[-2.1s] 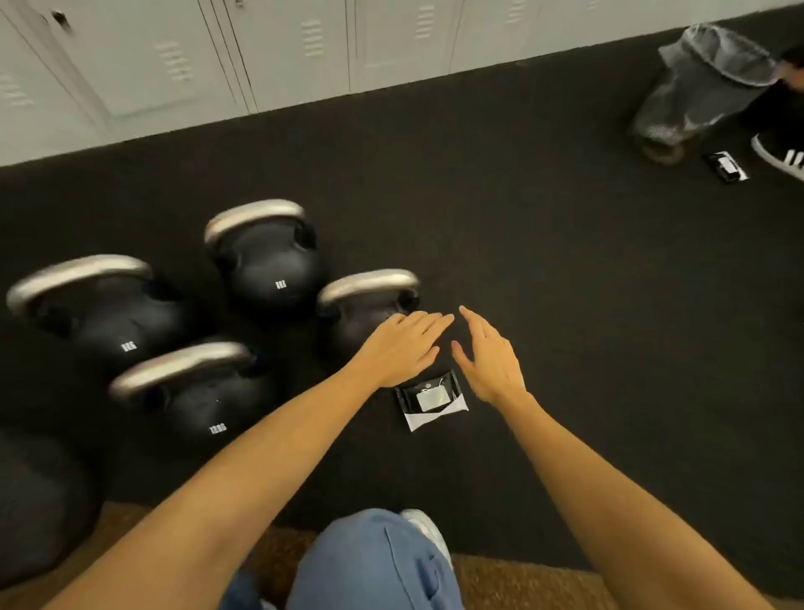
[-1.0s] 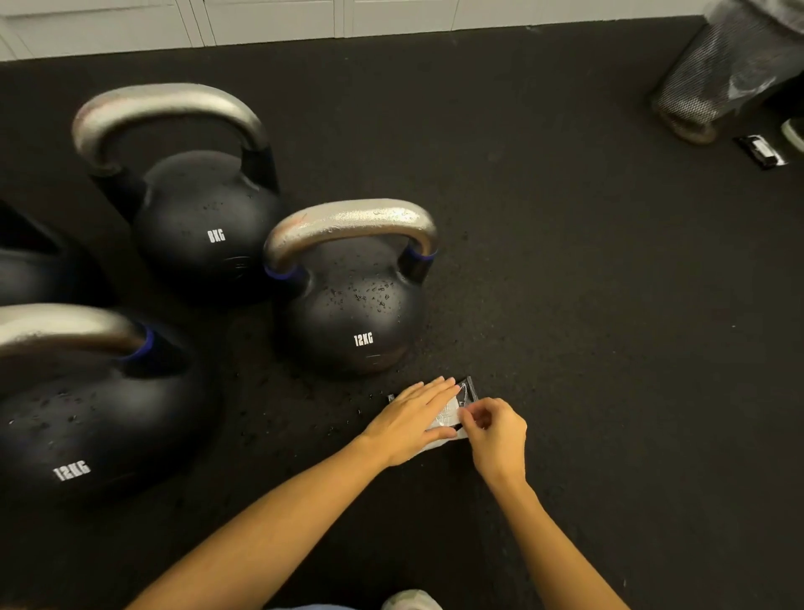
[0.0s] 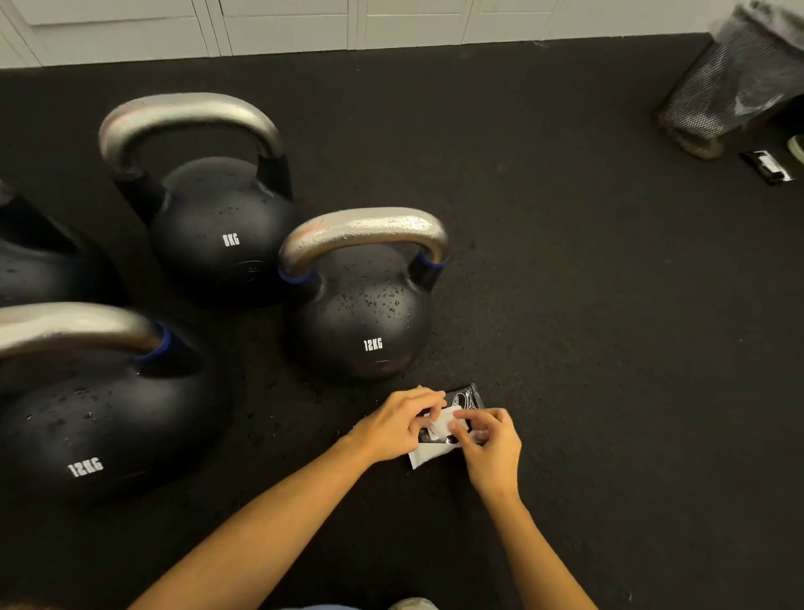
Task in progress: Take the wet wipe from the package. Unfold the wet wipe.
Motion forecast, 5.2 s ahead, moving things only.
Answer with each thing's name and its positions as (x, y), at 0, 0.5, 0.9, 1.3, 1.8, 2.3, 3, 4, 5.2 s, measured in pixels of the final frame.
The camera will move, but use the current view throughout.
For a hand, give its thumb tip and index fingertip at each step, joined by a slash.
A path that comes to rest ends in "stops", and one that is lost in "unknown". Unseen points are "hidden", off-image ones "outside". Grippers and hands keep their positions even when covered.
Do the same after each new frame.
white wet wipe: hidden hidden (478, 402) (505, 391) (516, 347) (453, 158) outside outside outside
black and white wet wipe package: (443, 425) (443, 426) (444, 433) (449, 426) (442, 444) (442, 444) hidden hidden hidden
left hand: (417, 418)/(433, 417) (432, 428)/(450, 398) (427, 430)/(450, 408) (444, 449)/(463, 415) (469, 383)/(483, 340) (449, 160)/(446, 102) outside outside outside
right hand: (453, 422)/(454, 413) (467, 413)/(462, 414) (495, 407)/(485, 403) (521, 399)/(518, 394) (535, 356)/(531, 352) (476, 161)/(473, 159) outside outside outside

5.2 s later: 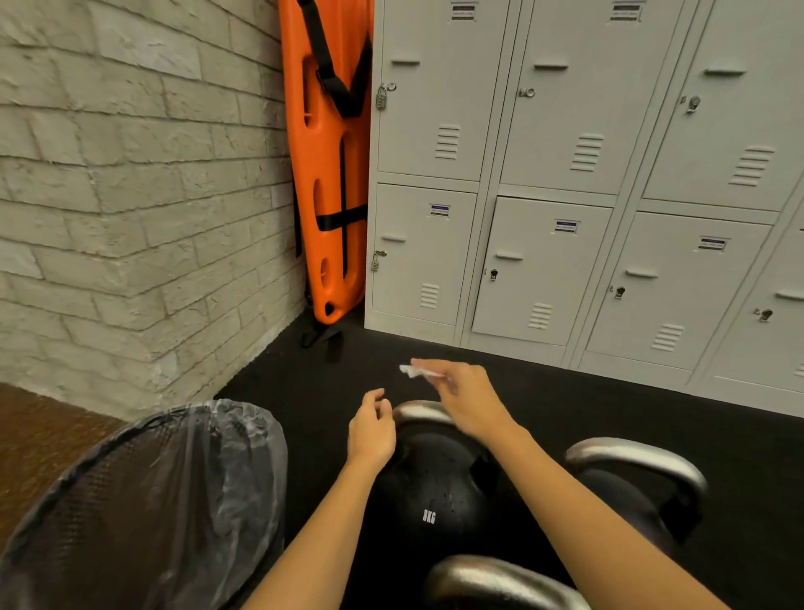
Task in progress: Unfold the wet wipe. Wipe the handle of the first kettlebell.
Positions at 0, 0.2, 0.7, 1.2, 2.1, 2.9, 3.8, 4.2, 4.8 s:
white wet wipe: (418, 372) (404, 412) (409, 407) (410, 409) (393, 412) (399, 416) (404, 415) stops
left hand: (383, 398)/(380, 386) (389, 413)/(394, 404) (389, 411)/(397, 405) (390, 410)/(402, 409) (392, 415)/(403, 413) (382, 424)/(386, 411) (385, 431)/(392, 415) (389, 434)/(395, 419) (391, 431)/(396, 414)
right hand: (432, 376)/(415, 357) (419, 417)/(395, 388) (413, 407)/(403, 394) (405, 413)/(397, 388) (394, 411)/(383, 402) (395, 405)/(385, 400) (413, 419)/(387, 398) (404, 421)/(386, 397) (400, 420)/(393, 394)

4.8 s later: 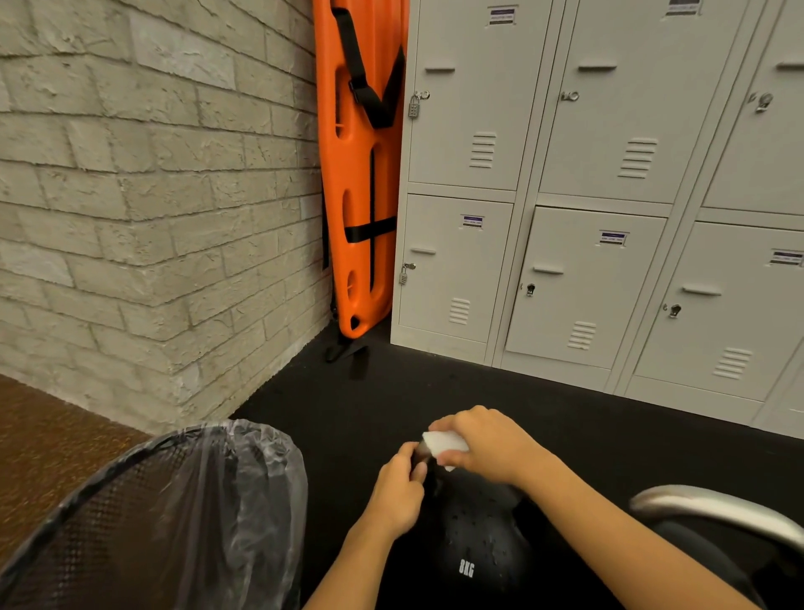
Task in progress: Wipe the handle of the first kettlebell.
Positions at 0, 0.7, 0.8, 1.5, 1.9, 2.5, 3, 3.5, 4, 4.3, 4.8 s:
white wet wipe: (443, 444) (486, 441) (471, 443) (494, 445) (524, 459) (518, 462) (545, 481) (547, 485) (546, 484) (515, 464) (546, 477)
left hand: (423, 462)/(428, 442) (473, 427)/(471, 414) (461, 427)/(457, 418) (478, 445)/(492, 415) (514, 472)/(537, 433) (501, 475)/(534, 452) (534, 480)/(569, 464) (530, 493)/(574, 482) (526, 474)/(566, 445) (523, 473)/(493, 392) (472, 440)/(480, 422)
right hand: (433, 451)/(425, 420) (523, 488)/(523, 417) (527, 533)/(526, 467) (520, 508)/(525, 494) (523, 510)/(527, 497) (524, 509)/(529, 496) (525, 509)/(519, 489) (532, 521)/(527, 499) (567, 484)/(540, 444) (512, 431)/(509, 395) (539, 458)/(532, 482)

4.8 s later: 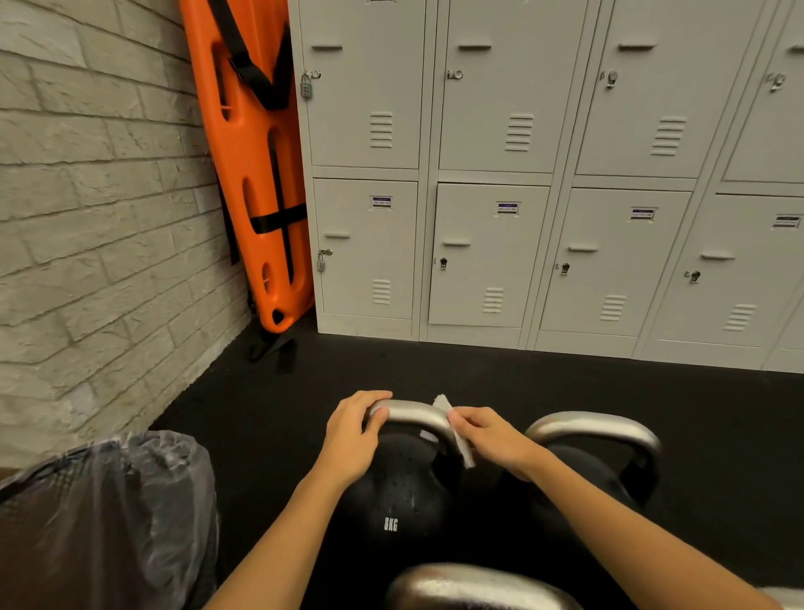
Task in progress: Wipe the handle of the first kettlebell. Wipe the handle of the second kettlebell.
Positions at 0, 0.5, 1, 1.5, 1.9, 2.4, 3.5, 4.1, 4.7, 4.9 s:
white wet wipe: (452, 428) (443, 425) (436, 423) (436, 437) (393, 412) (371, 415) (409, 416) (541, 393) (601, 408) (610, 424)
left hand: (384, 407)/(391, 390) (382, 405)/(391, 389) (381, 406)/(389, 388) (383, 406)/(386, 380) (367, 400)/(369, 383) (353, 410)/(359, 404) (397, 383)/(395, 357) (547, 366)/(533, 369) (603, 406)/(595, 405) (614, 419)/(606, 398)
right hand: (445, 412)/(441, 435) (442, 412)/(428, 431) (439, 434)/(425, 391) (451, 433)/(428, 396) (399, 422)/(381, 381) (384, 424)/(361, 382) (400, 416)/(388, 401) (535, 386)/(543, 330) (621, 453)/(622, 426) (626, 452)/(624, 428)

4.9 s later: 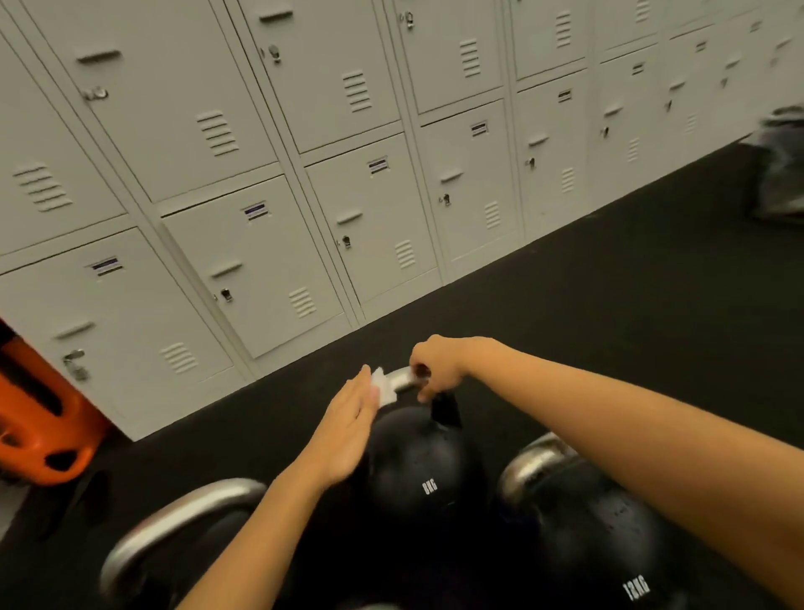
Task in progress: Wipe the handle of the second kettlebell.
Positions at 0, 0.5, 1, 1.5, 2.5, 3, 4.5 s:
white wet wipe: (382, 387) (378, 390) (372, 395) (377, 395) (387, 394) (408, 385) (355, 399)
left hand: (377, 384)/(375, 363) (366, 390)/(375, 377) (356, 417)/(370, 386) (364, 410)/(376, 388) (376, 403)/(387, 366) (389, 405)/(408, 355) (366, 422)/(341, 405)
right hand: (416, 397)/(412, 373) (415, 395)/(413, 377) (428, 402)/(426, 374) (433, 404)/(427, 373) (434, 402)/(425, 373) (432, 402)/(427, 380) (423, 403)/(419, 378)

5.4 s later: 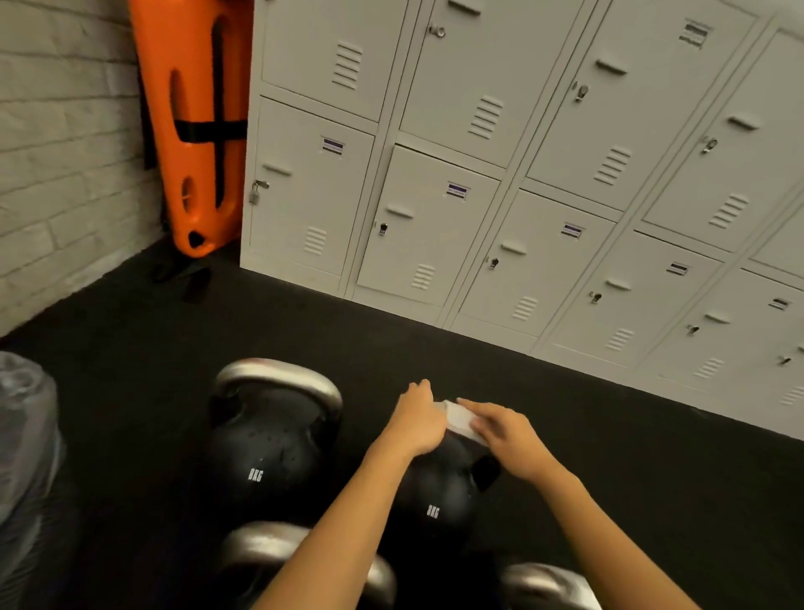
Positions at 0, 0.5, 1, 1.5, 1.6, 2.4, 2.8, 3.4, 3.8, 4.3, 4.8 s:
white wet wipe: (461, 421) (499, 442) (510, 450) (510, 455) (505, 448) (504, 453) (449, 408) (435, 415) (422, 420) (406, 426) (474, 423)
left hand: (434, 409)/(425, 373) (421, 440)/(444, 387) (424, 449)/(442, 389) (419, 451)/(443, 388) (422, 452)/(444, 388) (430, 424)/(441, 390) (414, 405)/(426, 417) (416, 408)/(414, 421) (383, 431)/(392, 422) (389, 420)/(393, 406) (449, 431)/(476, 394)
right hand: (473, 420)/(456, 397) (501, 431)/(489, 421) (506, 429)/(484, 435) (509, 435)/(487, 435) (502, 429)/(483, 439) (506, 436)/(488, 434) (456, 401)/(446, 410) (438, 396)/(439, 423) (393, 422)/(399, 418) (418, 429)/(390, 406) (472, 458)/(490, 405)

